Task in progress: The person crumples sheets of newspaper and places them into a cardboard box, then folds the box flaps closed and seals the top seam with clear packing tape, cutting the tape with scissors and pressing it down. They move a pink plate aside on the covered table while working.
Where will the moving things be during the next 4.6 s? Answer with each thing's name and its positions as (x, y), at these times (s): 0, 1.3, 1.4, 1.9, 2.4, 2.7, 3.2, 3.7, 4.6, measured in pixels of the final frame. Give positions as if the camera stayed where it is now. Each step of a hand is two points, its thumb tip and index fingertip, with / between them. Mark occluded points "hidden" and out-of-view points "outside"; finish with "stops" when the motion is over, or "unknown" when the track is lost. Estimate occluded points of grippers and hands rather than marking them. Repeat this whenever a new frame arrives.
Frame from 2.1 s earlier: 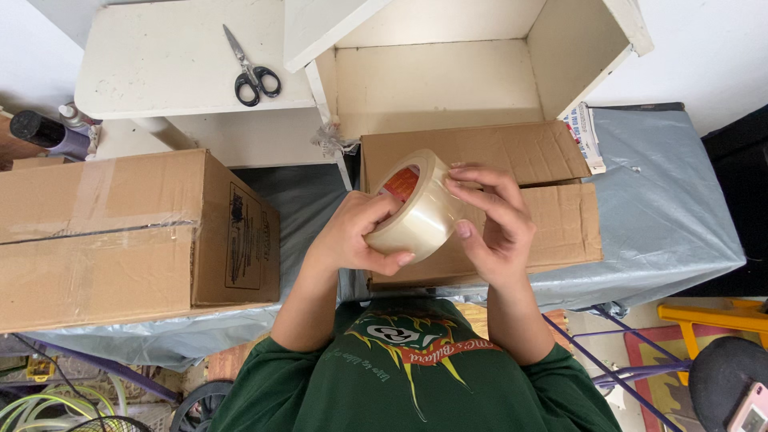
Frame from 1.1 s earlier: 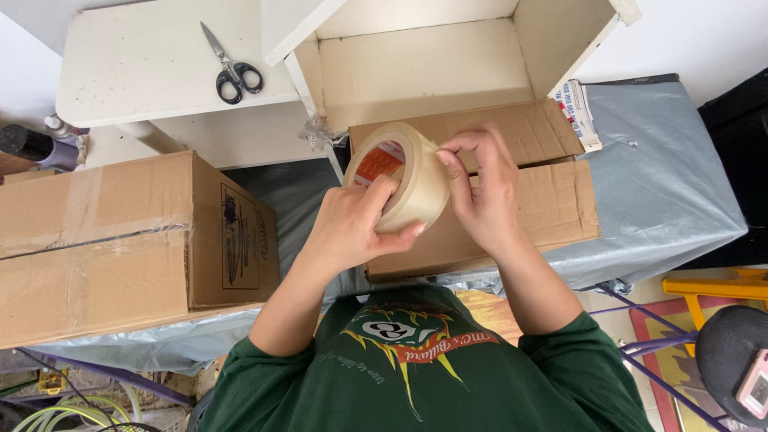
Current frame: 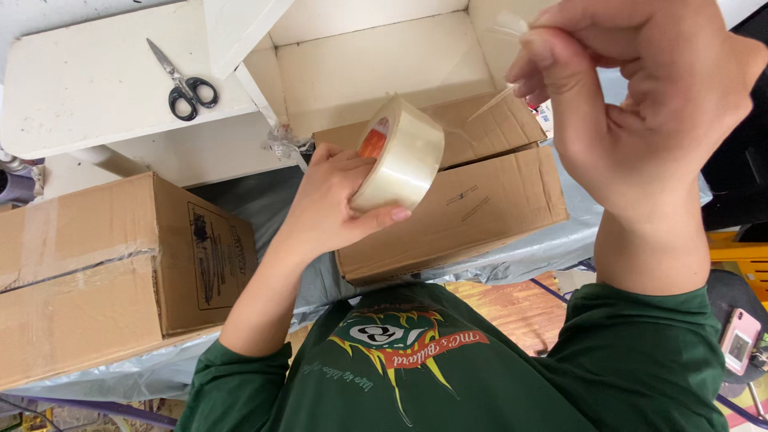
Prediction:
roll of clear packing tape: (396, 156) (250, 218) (258, 224) (278, 221) (300, 235) (306, 234) (318, 226) (318, 222) (325, 232)
black-handled scissors: (181, 84) (181, 84) (181, 84) (181, 84) (181, 84) (181, 84) (181, 84) (260, 172) (355, 276)
left hand: (399, 230)/(391, 191) (255, 212)/(234, 217) (263, 208)/(249, 218) (286, 209)/(277, 220) (314, 219)/(303, 235) (320, 215)/(306, 236) (303, 216)/(310, 226) (321, 215)/(310, 222) (329, 220)/(334, 210)
right hand: (557, 35)/(570, 45) (587, 137)/(585, 142) (557, 148)/(555, 152) (524, 169)/(527, 161) (562, 141)/(579, 112) (376, 236)/(364, 185) (312, 165)/(307, 156) unknown

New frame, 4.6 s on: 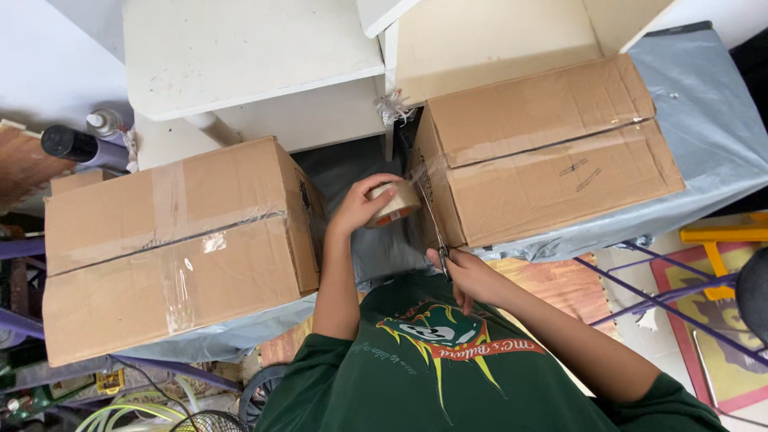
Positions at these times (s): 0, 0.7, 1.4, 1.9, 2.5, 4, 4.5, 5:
roll of clear packing tape: (392, 203) (390, 205) (381, 208) (370, 214) (371, 184) (617, 253) (533, 266) (529, 262)
black-handled scissors: (439, 244) (401, 250) (541, 130) (541, 130) (522, 39) (528, 16) stops
left hand: (397, 191)/(400, 181) (394, 197)/(397, 188) (379, 198)/(380, 188) (363, 202)/(364, 191) (353, 179)/(349, 163) (600, 327)/(600, 249) (561, 300)/(548, 294) (556, 282)/(562, 296)
right hand: (432, 255)/(439, 272) (405, 254)/(411, 277) (444, 197)/(450, 177) (419, 178)/(426, 164) (527, 67)/(526, 44) outside (523, 53)/(520, 56) (459, 71)/(466, 71)

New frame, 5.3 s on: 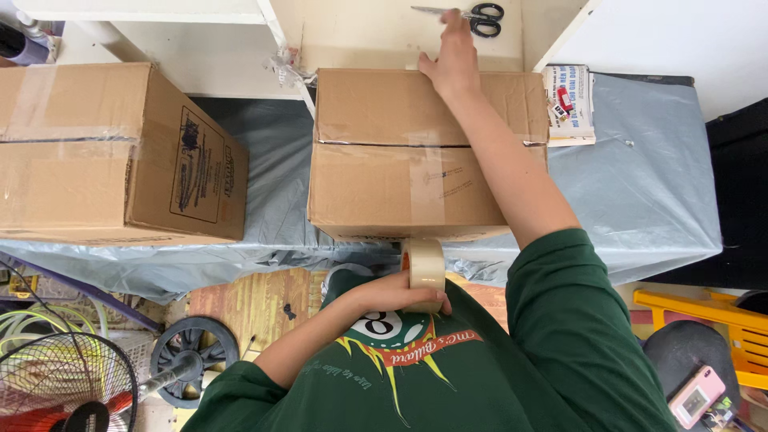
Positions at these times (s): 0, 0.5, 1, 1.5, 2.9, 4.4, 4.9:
roll of clear packing tape: (422, 272) (420, 267) (416, 276) (417, 271) (415, 265) (371, 278) (334, 242)
black-handled scissors: (466, 16) (466, 16) (466, 16) (466, 16) hidden (484, 78) outside
left hand: (442, 294)/(446, 308) (435, 288)/(443, 302) (433, 286)/(435, 298) (433, 278)/(437, 296) (418, 266)/(432, 273) (367, 291)/(379, 290) (344, 279)/(339, 271)
right hand: (419, 56)/(435, 36) (380, 114)/(395, 63) (381, 239)/(385, 162) (394, 163)/(403, 95) unknown

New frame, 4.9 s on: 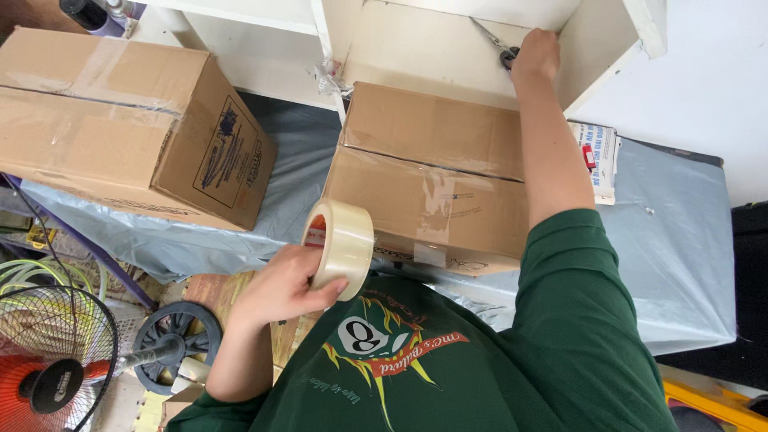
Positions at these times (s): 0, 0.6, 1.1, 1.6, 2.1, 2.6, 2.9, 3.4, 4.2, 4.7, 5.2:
roll of clear packing tape: (337, 247) (324, 223) (365, 210) (411, 197) (412, 197) (415, 195) (413, 194) (472, 83) (501, 54) stops
black-handled scissors: (502, 47) (430, 64) stops
brown cardboard box: (434, 172) (434, 172) (434, 172) (434, 172) (434, 172) (434, 172) (434, 172) (434, 172) (434, 172) (442, 177) (451, 192)
left hand: (339, 285)/(336, 276) (323, 259)/(314, 254) (366, 259)/(360, 243) (416, 239)/(409, 206) (404, 192)/(402, 184) (404, 186)/(399, 181) (404, 193)/(388, 170) (347, 180)/(327, 145) (376, 181)/(365, 137) (336, 150)/(342, 139) (332, 223)/(340, 214)
right hand: (504, 60)/(531, 45) (417, 241)/(428, 182) (419, 258)/(429, 184) (434, 203)/(437, 193) (416, 200)/(429, 163) (418, 193)/(423, 180) (414, 196)/(418, 184) (521, 67)/(521, 61) (435, 196)/(439, 149) (514, 252)/(496, 236) (541, 221)/(521, 204)

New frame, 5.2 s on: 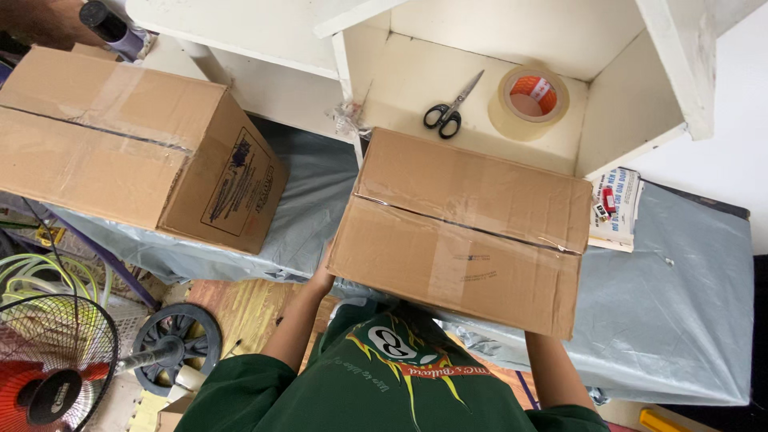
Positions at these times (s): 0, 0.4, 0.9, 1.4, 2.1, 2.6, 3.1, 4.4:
brown cardboard box: (463, 226) (401, 237) (338, 206) (324, 186) stops
crumpled newspaper sheet: hidden hidden (481, 190) (481, 190) (481, 190) (471, 193) (463, 197) (458, 199)
left hand: (338, 241)/(348, 231) (283, 254)/(298, 246) (239, 252)/(256, 229) (237, 235)/(251, 219) (323, 271)/(325, 272) (346, 290)/(345, 291) (436, 281)/(435, 274) (474, 201)/(466, 213)
right hand: (553, 256)/(533, 237) (502, 262)/(475, 246) (439, 241)/(409, 230) (433, 220)/(402, 209) (475, 214)/(470, 208) (475, 198)/(490, 200) (446, 195)/(452, 199) (500, 199)/(520, 199)

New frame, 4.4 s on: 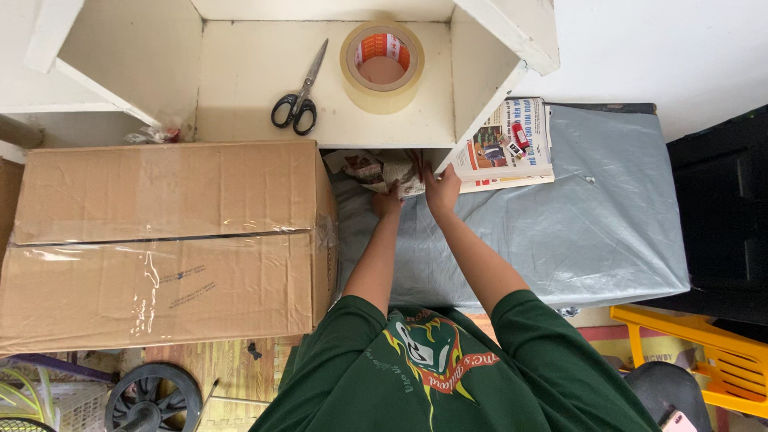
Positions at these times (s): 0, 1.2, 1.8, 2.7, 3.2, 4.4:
crumpled newspaper sheet: (384, 172) (389, 217) (403, 231) (399, 238) (391, 234) (376, 228)
left hand: (401, 169)/(398, 183) (382, 233)/(374, 227) (383, 238)/(379, 235) (411, 268)/(408, 239) (395, 256)/(388, 244) (408, 256)/(398, 227)
right hand: (422, 161)/(443, 154) (419, 167)/(438, 155) (426, 237)/(426, 229) (410, 231)/(422, 217) (402, 248)/(393, 237) (346, 160)/(356, 153)

